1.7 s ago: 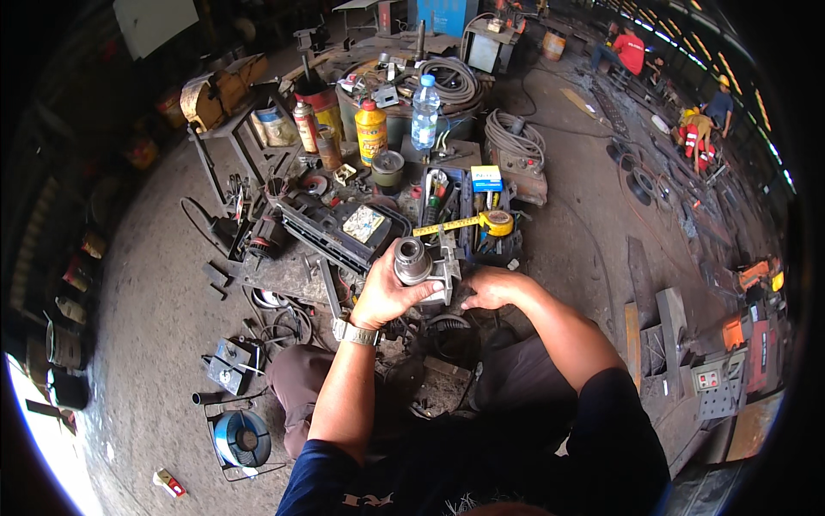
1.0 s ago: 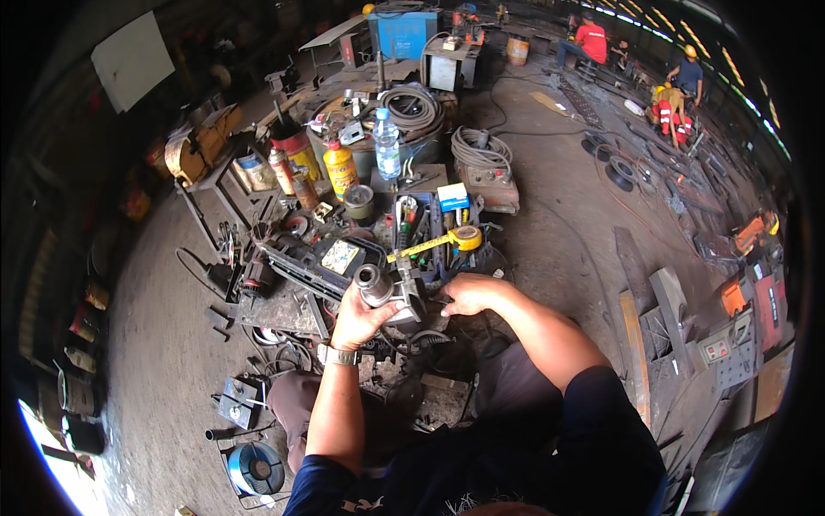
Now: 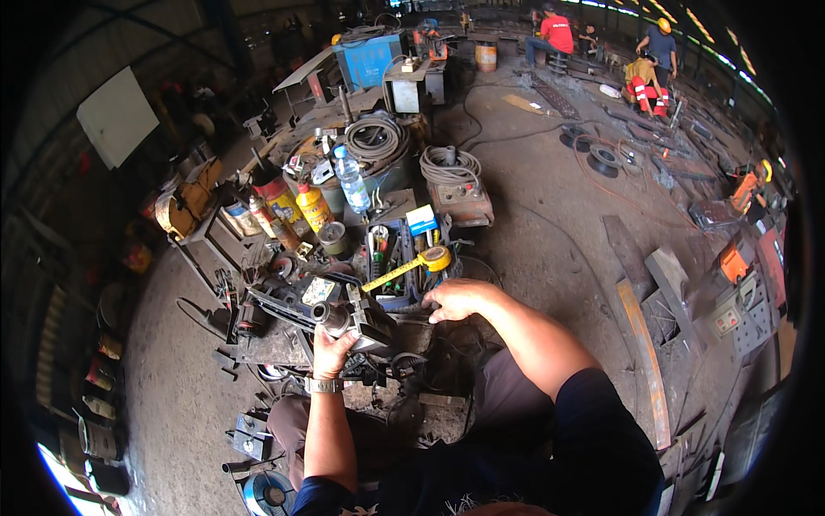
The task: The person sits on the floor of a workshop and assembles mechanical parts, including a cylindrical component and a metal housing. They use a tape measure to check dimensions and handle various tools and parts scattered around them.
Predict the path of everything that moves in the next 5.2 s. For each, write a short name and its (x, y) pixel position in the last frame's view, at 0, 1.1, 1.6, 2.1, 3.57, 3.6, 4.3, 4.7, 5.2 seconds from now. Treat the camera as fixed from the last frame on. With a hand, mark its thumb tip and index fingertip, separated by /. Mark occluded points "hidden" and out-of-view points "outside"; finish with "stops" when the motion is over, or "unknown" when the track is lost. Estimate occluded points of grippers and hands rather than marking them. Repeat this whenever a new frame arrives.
grey drill motor housing with cylindrical spindle: (357, 324) (353, 324) (353, 325) (354, 323) (355, 326) (355, 326) (354, 324) (364, 323) (379, 325)
left hand: (360, 333)/(344, 307) (352, 332)/(338, 307) (353, 334)/(340, 309) (356, 333)/(342, 309) (354, 330)/(338, 306) (353, 329)/(337, 305) (346, 317)/(333, 305) (361, 311)/(350, 304) (382, 309)/(367, 303)
right hand: (433, 323)/(426, 305) (433, 322)/(426, 302) (433, 322)/(427, 304) (435, 321)/(429, 303) (438, 323)/(431, 307) (438, 323)/(431, 307) (442, 322)/(435, 306) (435, 323)/(431, 305) (449, 315)/(443, 295)

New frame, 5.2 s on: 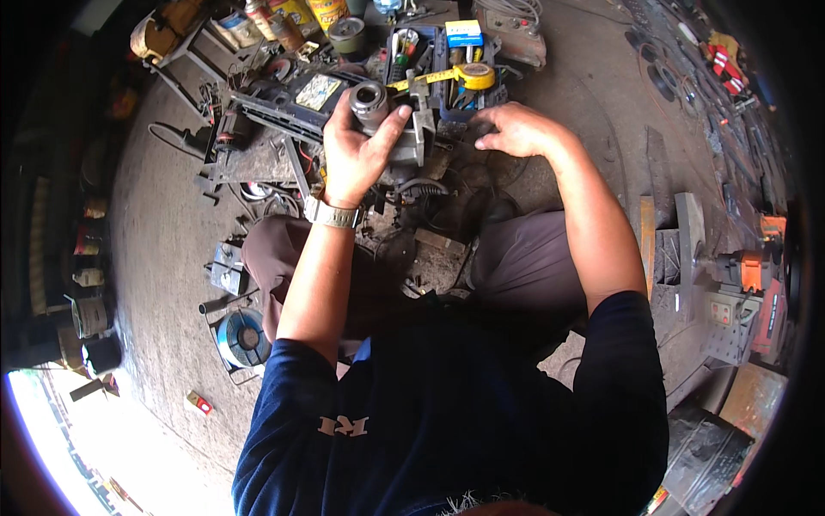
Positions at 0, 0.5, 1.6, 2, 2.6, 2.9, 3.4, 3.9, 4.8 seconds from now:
grey drill motor housing with cylindrical spindle: (397, 132) (406, 133) (353, 110) (344, 101) (350, 112) (356, 123) (362, 121) (367, 119) (384, 117)
left hand: (406, 112)/(385, 101) (413, 110)/(387, 92) (307, 58)/(310, 59) (301, 56)/(307, 55) (311, 61)/(320, 63) (309, 69)/(321, 68) (316, 67)/(319, 67) (318, 60)/(323, 59) (337, 52)/(340, 53)
right hand: (481, 144)/(477, 119) (479, 144)/(475, 120) (474, 154)/(466, 129) (476, 153)/(467, 129) (472, 153)/(463, 128) (459, 168)/(451, 142) (427, 187)/(430, 151) (431, 183)/(438, 149) (438, 187)/(444, 146)

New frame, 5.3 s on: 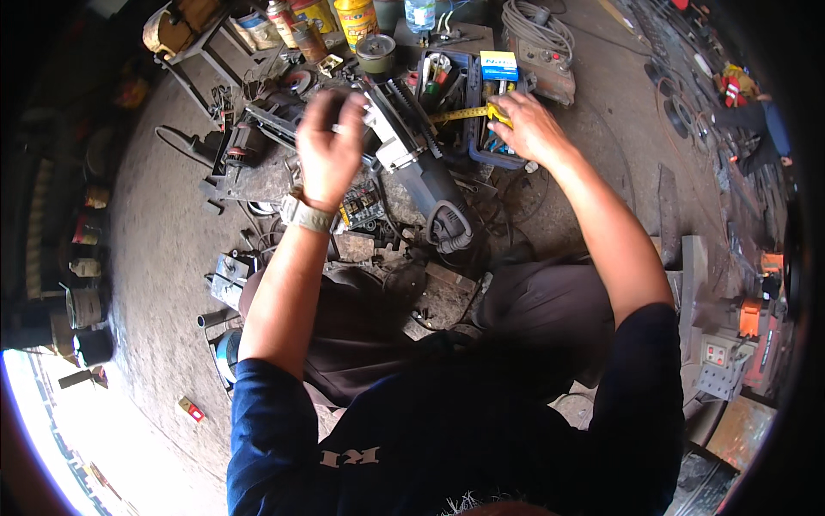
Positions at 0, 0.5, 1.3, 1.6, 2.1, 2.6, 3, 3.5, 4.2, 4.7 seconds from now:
yellow tape measure: (507, 116) (507, 120) (672, 273) (683, 474) (703, 486) (743, 386) (776, 250) (759, 186) outside outside
left hand: (365, 103)/(364, 97) (442, 246)/(444, 227) (421, 306)/(414, 296) (295, 285)/(289, 285) (386, 244)/(359, 239) (484, 253)/(456, 252) (597, 31)/(569, 33) (557, 19)/(552, 23) outside outside
right hand: (493, 127)/(493, 97) (506, 136)/(480, 105) (661, 249)/(648, 248) (691, 447)/(676, 449) (713, 459)/(703, 460) (740, 368)/(733, 376) (770, 227)/(765, 239) (744, 159)/(746, 180) outside unknown

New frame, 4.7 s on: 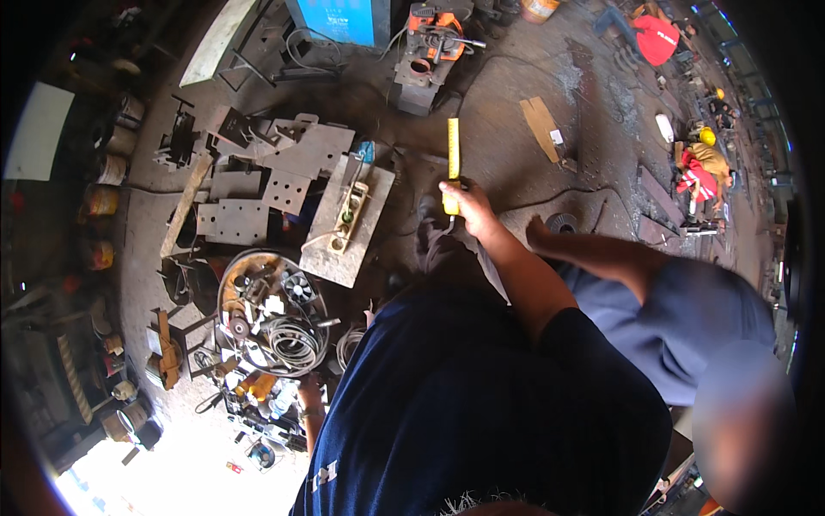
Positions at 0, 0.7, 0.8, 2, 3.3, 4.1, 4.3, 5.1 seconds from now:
yellow tape measure: (452, 199) (456, 68) (455, 67) (444, 74) (443, 59) stops
left hand: (311, 371)/(309, 369) (356, 296)/(355, 300) (357, 293)/(356, 296) (358, 269)/(359, 274) unknown
right hand: (442, 186)/(444, 181) (445, 61)/(451, 66) (443, 58)/(448, 64) (432, 66)/(440, 69) (426, 49)/(442, 57) (425, 49)/(441, 55) (424, 50)/(445, 53) (427, 49)/(450, 53)

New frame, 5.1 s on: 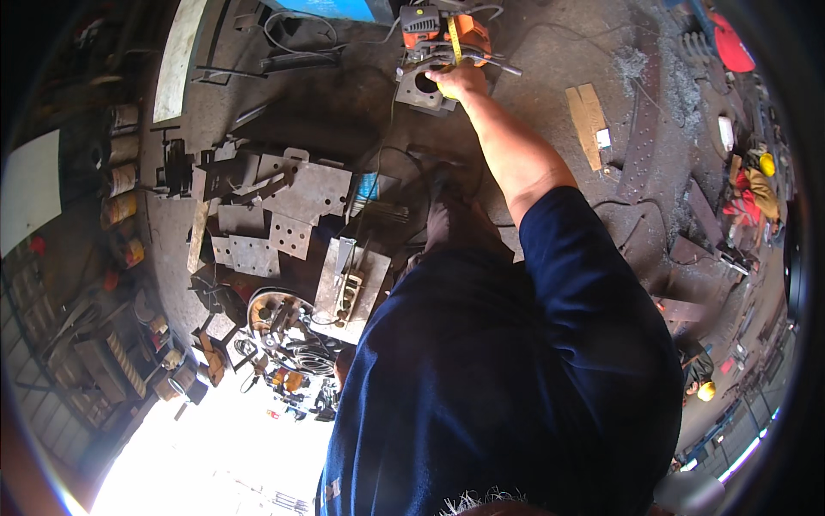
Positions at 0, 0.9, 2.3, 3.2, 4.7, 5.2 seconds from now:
yellow tape measure: (452, 80) (580, 213) (622, 113) outside outside outside
right hand: (427, 74)/(463, 70) (559, 218)/(568, 213) (616, 122)/(615, 103) outside outside outside

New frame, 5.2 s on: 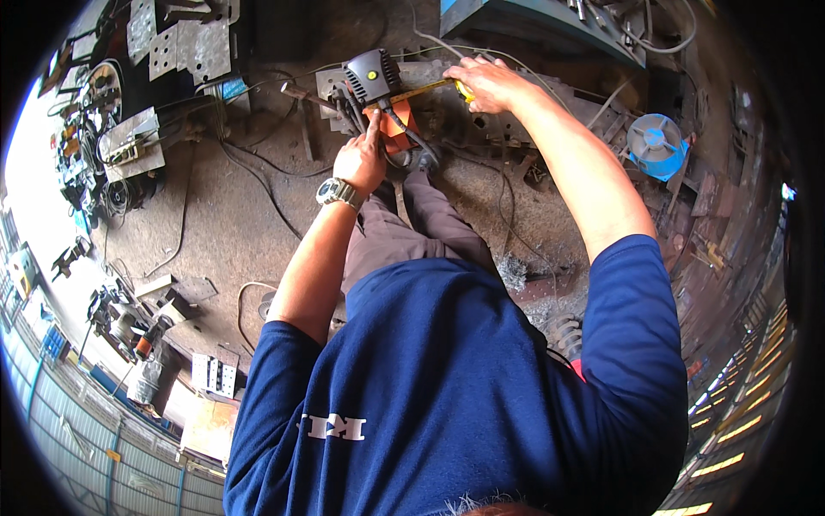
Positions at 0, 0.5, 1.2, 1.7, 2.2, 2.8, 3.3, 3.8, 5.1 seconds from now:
yellow tape measure: (465, 90) (466, 91) (464, 94) (469, 99) (494, 110) (511, 114) (519, 186) (502, 200) (473, 90)
left hand: (378, 152)/(373, 110) (378, 153)/(373, 110) (378, 152)/(374, 111) (379, 158)/(372, 115) (349, 183)/(340, 149) (329, 219)/(317, 209) (324, 212)/(313, 204) (296, 203)/(290, 195) (297, 251)/(289, 243)
right hand: (476, 107)/(448, 73) (473, 100)/(447, 73) (471, 101)/(448, 77) (473, 108)/(454, 82) (498, 129)/(483, 92) (511, 135)/(501, 96) (516, 206)/(514, 167) (493, 219)/(503, 183) (480, 108)/(455, 72)

